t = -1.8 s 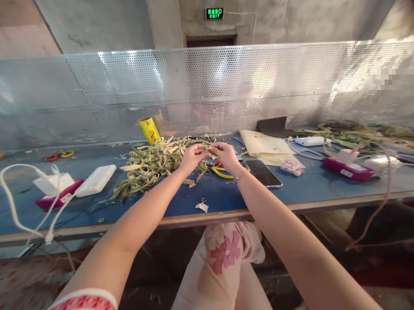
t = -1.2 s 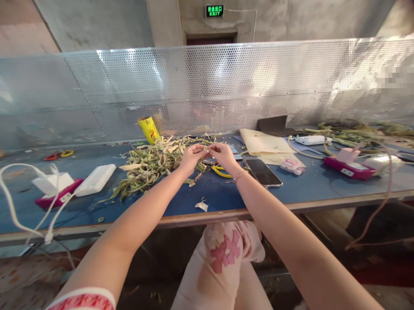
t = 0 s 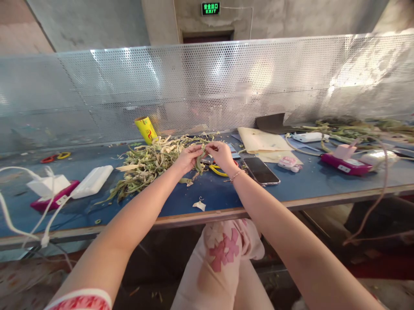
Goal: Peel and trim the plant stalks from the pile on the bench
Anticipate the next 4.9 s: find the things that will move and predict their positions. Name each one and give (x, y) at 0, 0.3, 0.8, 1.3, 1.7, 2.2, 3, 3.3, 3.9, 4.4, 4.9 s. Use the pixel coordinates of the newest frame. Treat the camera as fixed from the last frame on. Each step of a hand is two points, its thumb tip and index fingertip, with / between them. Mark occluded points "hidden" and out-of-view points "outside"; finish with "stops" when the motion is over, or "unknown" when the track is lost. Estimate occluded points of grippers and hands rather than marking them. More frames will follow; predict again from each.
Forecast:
leafy green plant stalk: (201, 158) (200, 159) (199, 157) (193, 159) (193, 161) (193, 163) (193, 162) (201, 156) stops
left hand: (204, 151)/(202, 147) (204, 151)/(202, 148) (205, 149)/(204, 148) (201, 150)/(201, 150) (203, 156)/(204, 155) (204, 158)/(206, 156) (204, 158)/(204, 157) (206, 155)/(205, 154) (207, 151)/(205, 149) stops
right hand: (206, 148)/(204, 150) (206, 150)/(203, 151) (206, 151)/(204, 152) (204, 151)/(198, 148) (203, 154)/(200, 153) (204, 156)/(204, 156) (204, 156)/(206, 157) (206, 152)/(207, 154) (207, 147)/(208, 149) stops

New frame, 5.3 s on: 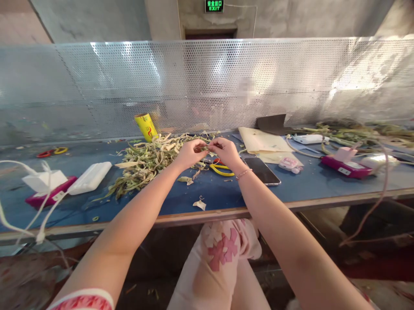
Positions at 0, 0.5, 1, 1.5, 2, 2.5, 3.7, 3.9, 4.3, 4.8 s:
leafy green plant stalk: (203, 149) (203, 148) (203, 148) (201, 153) (202, 150) (199, 154) (181, 151) (183, 149) (197, 146) (197, 147)
thin pale stem strip: (197, 174) (197, 174) (197, 174) (197, 174) (197, 174) (197, 174) (195, 174) (196, 160) (203, 147) (206, 144)
left hand: (209, 152)/(209, 148) (207, 151)/(208, 147) (209, 147)/(208, 147) (207, 150)/(205, 149) (205, 153)/(204, 152) (204, 154)/(202, 152) (187, 143)/(184, 143) (188, 143)/(185, 142) (200, 147)/(199, 145) (200, 147)/(198, 145)
right hand: (210, 147)/(210, 149) (209, 147)/(210, 149) (210, 147)/(210, 149) (209, 149)/(209, 150) (207, 151)/(208, 153) (205, 151)/(206, 153) (195, 176)/(195, 179) (198, 159)/(196, 161) (206, 148)/(204, 147) (210, 144)/(212, 142)

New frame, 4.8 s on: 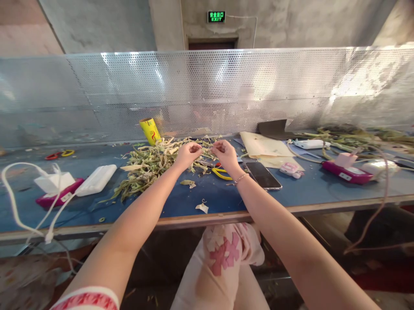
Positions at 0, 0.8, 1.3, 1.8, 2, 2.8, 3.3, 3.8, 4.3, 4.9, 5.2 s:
leafy green plant stalk: (200, 151) (201, 152) (205, 149) (206, 150) (204, 152) (203, 156) (204, 159) (200, 159) (196, 157) stops
left hand: (203, 151)/(201, 149) (204, 150)/(201, 149) (206, 153)/(206, 146) (206, 153)/(206, 148) (206, 153)/(206, 151) (206, 149)/(204, 148) (207, 151)/(205, 149) (204, 150)/(201, 145) (198, 148)/(194, 144) stops
right hand: (212, 148)/(214, 146) (215, 147)/(217, 146) (208, 153)/(211, 150) (207, 152)/(213, 150) (207, 151)/(212, 151) (213, 150)/(211, 150) (213, 150)/(212, 149) (219, 145)/(220, 143) (221, 146)/(222, 142) (217, 166)/(213, 163) (218, 161)/(215, 163)

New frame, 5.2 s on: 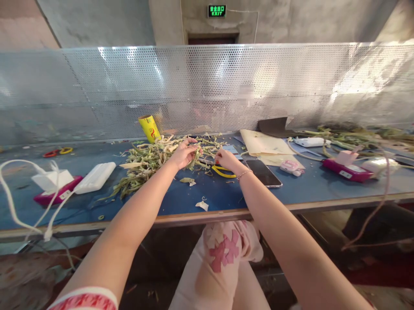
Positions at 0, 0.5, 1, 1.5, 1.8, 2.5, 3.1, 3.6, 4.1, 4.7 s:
leafy green plant stalk: (196, 155) (197, 156) (182, 143) (194, 151) (202, 153) (206, 150) (204, 157) stops
left hand: (199, 147)/(195, 143) (202, 148)/(198, 144) (179, 132)/(175, 133) (196, 143)/(192, 138) (203, 146)/(199, 143) (209, 150)/(204, 146) (210, 152)/(206, 151) (209, 146)/(203, 147) (208, 146)/(209, 147) (210, 151)/(208, 147)
right hand: (218, 158)/(215, 160) (210, 157)/(209, 160) (214, 166)/(213, 168) (204, 151)/(197, 157) (206, 147)/(205, 152) (210, 149)/(207, 148) (209, 152)/(212, 151) (207, 151)/(211, 152) stops

